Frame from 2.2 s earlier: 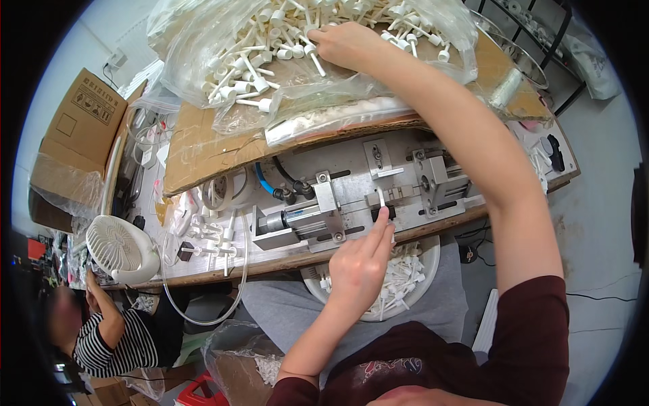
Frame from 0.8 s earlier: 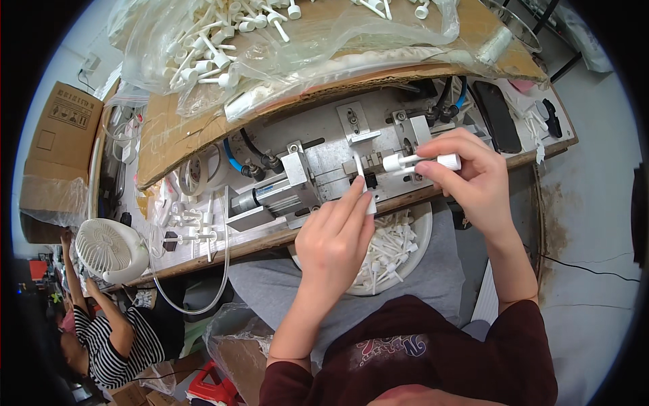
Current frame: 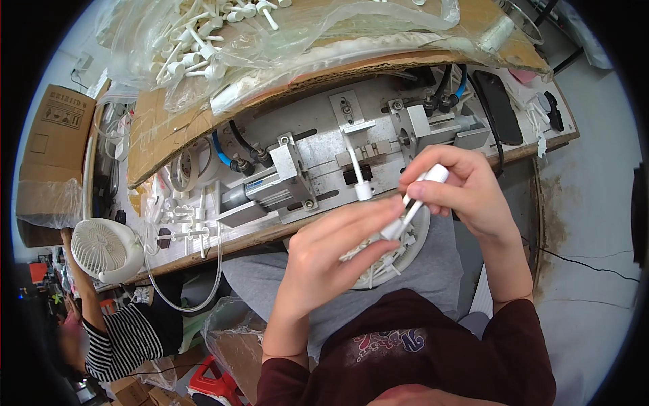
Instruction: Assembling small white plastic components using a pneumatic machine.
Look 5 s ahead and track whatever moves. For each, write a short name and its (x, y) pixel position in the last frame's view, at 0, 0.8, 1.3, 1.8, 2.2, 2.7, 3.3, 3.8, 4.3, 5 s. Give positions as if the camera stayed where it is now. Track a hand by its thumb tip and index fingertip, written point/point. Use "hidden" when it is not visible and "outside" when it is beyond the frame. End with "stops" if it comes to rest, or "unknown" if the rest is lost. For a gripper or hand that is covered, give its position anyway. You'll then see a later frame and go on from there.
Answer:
large clear plastic bag of white parts: (253, 28) (253, 28) (253, 28) (253, 28) (253, 28) (253, 28) (253, 28) outside outside outside
round white basket of parts: (385, 259) (385, 259) (385, 259) (385, 259) (360, 243) stops
white plastic nozzle with cap: (398, 225) (354, 158) hidden hidden hidden hidden hidden hidden hidden hidden
white plastic nozzle with cap: (430, 183) (419, 166) (356, 162) (358, 171) hidden hidden hidden hidden hidden hidden
left hand: (388, 239)/(392, 205) (368, 201)/(363, 182) (330, 228)/(322, 215) (322, 267)/(317, 267) (300, 231)/(286, 220) (296, 234)/(283, 222) (332, 268)/(337, 259) (272, 71)/(252, 44) (237, 72)/(201, 36) (259, 72)/(210, 40)
right hand: (415, 184)/(404, 168) (433, 196)/(424, 160) (379, 205)/(374, 193) (379, 211)/(374, 196) (365, 263)/(340, 263) (357, 237)/(337, 210) (387, 170)/(378, 142) (437, 15)/(428, 12) unknown

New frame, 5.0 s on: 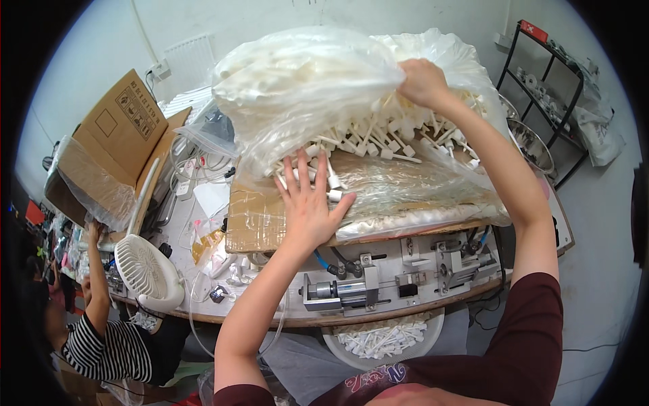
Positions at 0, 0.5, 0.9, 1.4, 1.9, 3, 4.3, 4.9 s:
large clear plastic bag of white parts: (350, 107) (361, 102) (395, 191) stops
white plastic nozzle with cap: hidden hidden hidden (460, 178) (443, 263) (408, 275) hidden hidden
white plastic nozzle with cap: hidden hidden hidden hidden hidden (397, 283) (407, 294) hidden
white plastic nozzle with cap: hidden hidden hidden hidden hidden hidden (422, 295) (408, 276)
left hand: (352, 196)/(321, 153) (343, 191)/(320, 154) (353, 203)/(350, 170) (385, 191)/(384, 177) (402, 176)/(403, 172) (395, 307)/(402, 289) (393, 243)/(397, 228) (394, 207)/(393, 190)
right hand: (397, 82)/(394, 78) (411, 52)/(399, 37) (416, 167)/(402, 161) (456, 185)/(457, 177) (441, 289)/(445, 273) (413, 307)/(416, 302) (426, 315)/(427, 302) (416, 309)/(415, 302)

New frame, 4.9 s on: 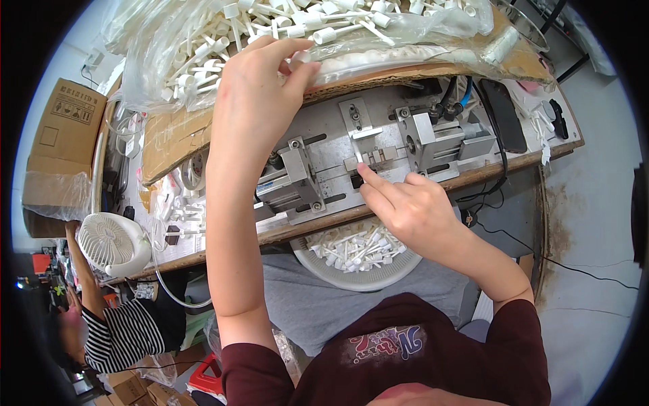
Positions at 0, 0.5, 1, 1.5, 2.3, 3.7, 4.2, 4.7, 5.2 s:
white plastic nozzle with cap: (360, 159) (363, 178) hidden hidden hidden hidden hidden hidden hidden
white plastic nozzle with cap: hidden (330, 145) (361, 164) (361, 158) (361, 160) hidden hidden hidden hidden
white plastic nozzle with cap: hidden hidden (309, 25) (354, 61) (424, 158) (367, 182) hidden hidden hidden
white plastic nozzle with cap: hidden hidden (316, 38) (397, 67) (442, 181) (401, 180) (360, 160) (365, 188) hidden
white plastic nozzle with cap: hidden hidden hidden hidden hidden hidden (278, 49) (341, 154) (361, 158)
left hand: (309, 66)/(304, 47) (332, 184)/(330, 153) (372, 209)/(372, 192) (372, 206)/(371, 185) (372, 205)/(372, 185) (331, 132)/(325, 111) (292, 51)/(278, 39) (351, 186)/(348, 158) (373, 204)/(372, 185)
right hand: (383, 206)/(378, 196) (359, 133)/(366, 111) (333, 46)/(324, 29) (371, 56)/(353, 37) (417, 168)/(413, 146) (403, 211)/(404, 192) (377, 202)/(372, 190) (374, 65)/(385, 60) (372, 27)/(379, 18)

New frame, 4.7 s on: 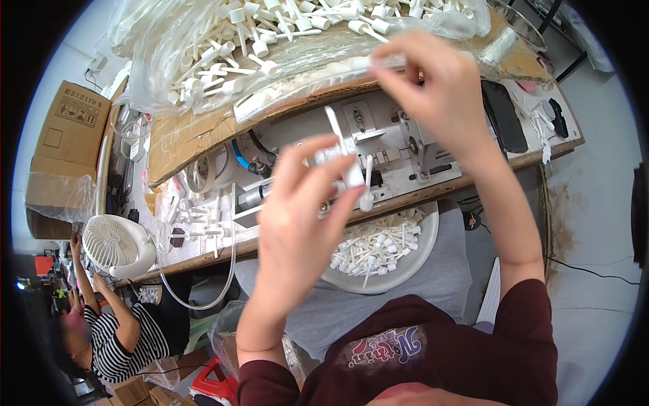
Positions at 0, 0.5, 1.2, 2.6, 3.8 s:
white plastic nozzle with cap: (345, 154) (364, 160) hidden hidden hidden
white plastic nozzle with cap: hidden hidden (395, 190) (367, 217) hidden
white plastic nozzle with cap: hidden hidden (406, 165) (373, 166) hidden
left hand: (355, 186)/(351, 158) (376, 205)/(375, 186) (389, 215)/(388, 184) (276, 70)/(263, 52) (373, 208)/(372, 189)
right hand: (375, 67)/(386, 62) (372, 30)/(379, 21) (384, 173)/(381, 203) (388, 208)/(390, 198) (329, 34)/(331, 7)

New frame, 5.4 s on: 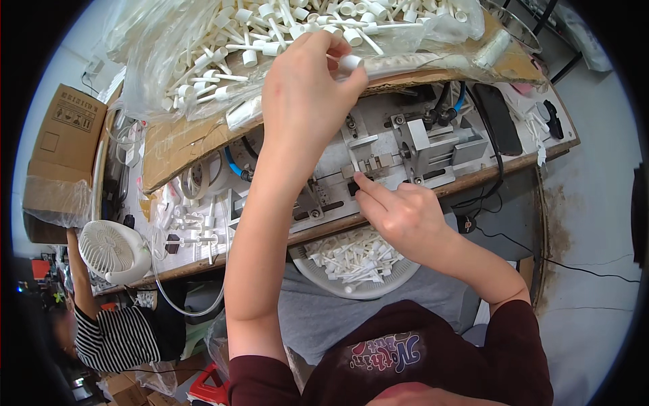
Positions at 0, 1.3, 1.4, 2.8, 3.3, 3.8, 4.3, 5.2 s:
white plastic nozzle with cap: (345, 63) (356, 162) (356, 162) hidden hidden hidden hidden hidden
white plastic nozzle with cap: hidden (363, 34) (367, 32) (359, 173) hidden hidden hidden hidden
white plastic nozzle with cap: hidden hidden hidden (328, 190) (358, 170) (361, 188) hidden hidden
white plastic nozzle with cap: hidden hidden hidden hidden (354, 42) (373, 75) (380, 228) (358, 168)
white plastic nozzle with cap: hidden hidden hidden hidden hidden (384, 70) (386, 211) (410, 157)
left hand: (359, 67)/(341, 54) (367, 210)/(366, 193) (367, 211)/(366, 194) (337, 226)/(331, 197) (368, 213)/(368, 195) (375, 209)/(358, 171) (379, 242)/(376, 204) (371, 211)/(370, 192)
right hand: (372, 211)/(368, 198) (357, 50)/(357, 27) (362, 48)/(362, 26) (372, 204)/(372, 189) (362, 49)/(371, 26) (392, 87)/(382, 65) (405, 190)/(390, 174) (419, 196)/(422, 152)

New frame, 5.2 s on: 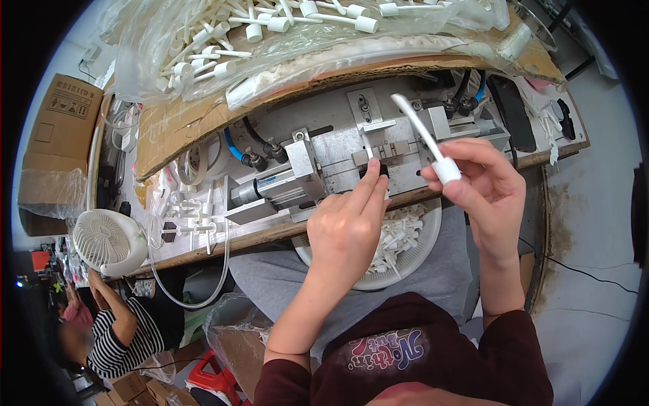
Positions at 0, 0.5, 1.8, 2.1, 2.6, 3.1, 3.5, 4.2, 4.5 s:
white plastic nozzle with cap: (369, 154) (382, 175) hidden hidden hidden hidden hidden hidden hidden
white plastic nozzle with cap: (432, 147) (413, 172) hidden hidden hidden hidden hidden hidden hidden
white plastic nozzle with cap: hidden hidden hidden (331, 8) (362, 210) (372, 166) (368, 156) hidden hidden
white plastic nozzle with cap: hidden hidden hidden hidden (406, 198) (451, 166) (451, 159) (395, 203) (370, 164)
white plastic nozzle with cap: hidden hidden hidden hidden (425, 190) (435, 159) (435, 146) (377, 206) (417, 200)
left hand: (382, 201)/(382, 181) (328, 322)/(331, 304) outside (332, 364)/(290, 354) (350, 232)/(351, 186) (378, 210)/(379, 188) (380, 202)/(380, 181) (391, 239)/(398, 212) (375, 211)/(380, 190)
right hand: (440, 190)/(444, 143) (411, 206)/(413, 181) (350, 11)/outside (356, 16)/(346, 3) (425, 195)/(398, 183) (459, 170)/(435, 148) (457, 172)/(441, 141) (407, 215)/(392, 188) (415, 234)/(423, 195)

